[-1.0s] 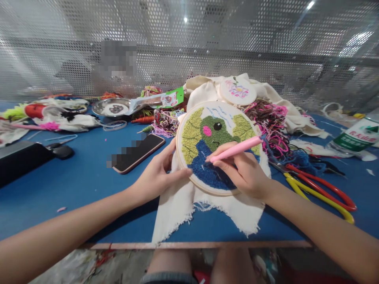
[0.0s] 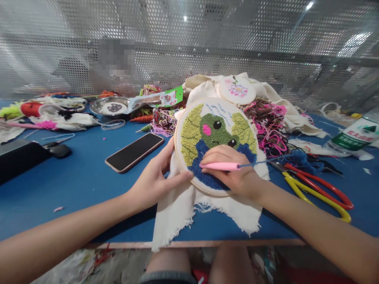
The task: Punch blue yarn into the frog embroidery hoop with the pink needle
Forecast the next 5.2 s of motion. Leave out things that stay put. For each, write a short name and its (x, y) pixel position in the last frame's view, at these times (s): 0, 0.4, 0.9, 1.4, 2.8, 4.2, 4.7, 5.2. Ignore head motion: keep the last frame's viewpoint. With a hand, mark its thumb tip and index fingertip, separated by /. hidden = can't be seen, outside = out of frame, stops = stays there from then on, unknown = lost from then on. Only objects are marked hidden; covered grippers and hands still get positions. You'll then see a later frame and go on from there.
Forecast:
pink punch needle: (221, 166) (231, 155) (241, 156) (241, 155) (228, 160) (215, 169) (239, 152) (226, 175)
left hand: (195, 173)/(189, 133) (193, 173)/(184, 149) stops
right hand: (207, 170)/(202, 168) (208, 166)/(210, 165) (211, 167)/(214, 164) (210, 168)/(215, 165) (203, 173)/(206, 171) (198, 177)/(202, 178) (214, 166)/(213, 166) (206, 178)/(209, 177)

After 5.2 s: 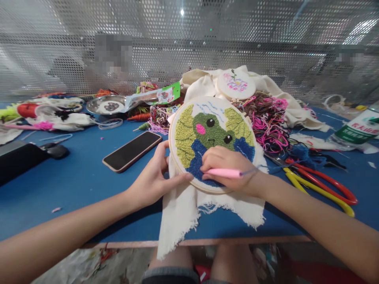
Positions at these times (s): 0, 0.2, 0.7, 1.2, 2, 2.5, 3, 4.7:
frog embroidery hoop with white fabric: (212, 144) (211, 145) (211, 156) (218, 159) stops
pink punch needle: (224, 173) (218, 161) (212, 148) (207, 150) (209, 145) (207, 140) stops
scissors with red and yellow handles: (302, 177) (302, 177) (302, 177) (302, 177) (306, 179) (305, 196) (303, 219) hidden
left hand: (192, 175)/(182, 148) (191, 175)/(181, 148) (188, 170)/(178, 165) (212, 164)/(213, 157) (217, 163)/(211, 157) (218, 153)/(211, 152) stops
right hand: (204, 176)/(206, 175) (202, 173)/(203, 170) (206, 161)/(206, 166) (214, 174)/(221, 173) (313, 175)/(322, 181) unknown

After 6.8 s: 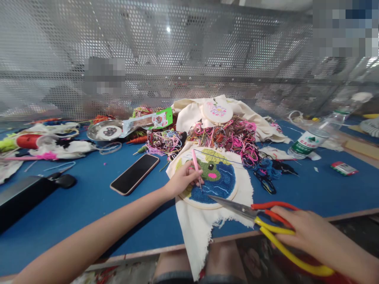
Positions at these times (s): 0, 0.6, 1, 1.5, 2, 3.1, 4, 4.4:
pink punch needle: (195, 163) (191, 160) (189, 160) (186, 159) (183, 160) (223, 152) (240, 139) (235, 143)
scissors with red and yellow handles: (264, 219) (286, 197) (275, 190) stops
left hand: (205, 171)/(201, 170) (199, 167)/(198, 165) (197, 165)/(196, 165) (198, 166)/(193, 164) (196, 164)/(191, 159) (206, 158)/(213, 152) (180, 159)/(174, 153) (179, 166)/(172, 157)
right hand: (277, 226)/(269, 216) (296, 205)/(292, 199) (233, 178)/(234, 182) (197, 181)/(201, 188) (204, 182)/(207, 189) (214, 148)/(206, 160) (226, 138)/(226, 146) (220, 144)/(220, 152)

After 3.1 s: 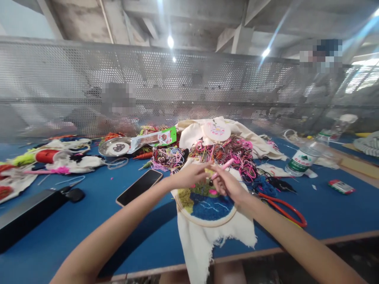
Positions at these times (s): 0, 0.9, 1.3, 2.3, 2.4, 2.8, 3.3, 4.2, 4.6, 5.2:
frog embroidery hoop with white fabric: (208, 193) (208, 193) (207, 191) (203, 186) (203, 187) (214, 201) (213, 209) stops
pink punch needle: (223, 169) (238, 157) (234, 160) (242, 158) (242, 157) (241, 157) (232, 157) (207, 187) (207, 205) (204, 209)
left hand: (207, 175)/(214, 169) (184, 175)/(178, 169) (183, 182)/(176, 173) (176, 187)/(164, 186) (177, 186)/(166, 178) (183, 196)/(183, 195) (188, 213)/(195, 192) (189, 215)/(193, 196) (183, 222)/(194, 201) (185, 209)/(195, 192)
right hand: (214, 165)/(208, 176) (226, 156)/(226, 163) (221, 161)/(221, 169) (233, 159)/(229, 165) (233, 159)/(230, 165) (232, 160)/(232, 167) (219, 163)/(223, 171) (192, 200)/(196, 204) (184, 217)/(191, 215) (186, 216)/(192, 213)

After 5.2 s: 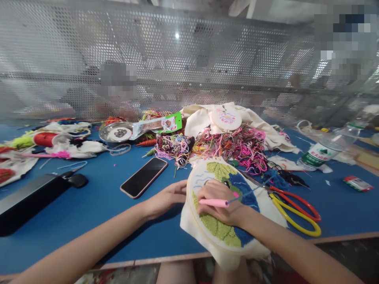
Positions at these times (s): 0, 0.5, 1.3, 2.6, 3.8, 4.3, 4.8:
pink punch needle: (214, 203) (217, 197) (205, 201) (215, 198) (220, 192) (222, 177) (214, 188)
left hand: (193, 201)/(203, 184) (186, 192)/(196, 186) (163, 174)/(158, 155) (182, 211)/(190, 180) (188, 182)/(186, 199) (194, 198)/(198, 180) (197, 192)/(198, 176)
right hand: (196, 209)/(201, 205) (194, 207)/(199, 204) (192, 204)/(199, 201) (196, 200)/(199, 199) (200, 194)/(203, 195) (208, 183)/(208, 191) (199, 195)/(207, 200)

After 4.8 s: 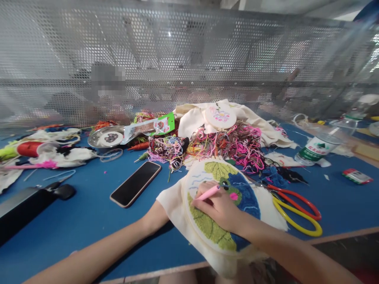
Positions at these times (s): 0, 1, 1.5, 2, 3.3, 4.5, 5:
pink punch needle: (208, 193) (207, 191) (208, 191) (208, 192) (210, 191) (204, 191) (206, 182)
left hand: (190, 198)/(192, 180) (187, 196)/(191, 182) (189, 197)/(193, 183) (190, 203)/(193, 181) (187, 202)/(191, 186) (187, 214)/(190, 187) (192, 214)/(190, 185)
right hand: (192, 201)/(202, 206) (193, 202)/(197, 207) (193, 200)/(198, 207) (194, 200)/(199, 206) (197, 197)/(196, 205) (191, 204)/(193, 203) (196, 193)/(197, 197)

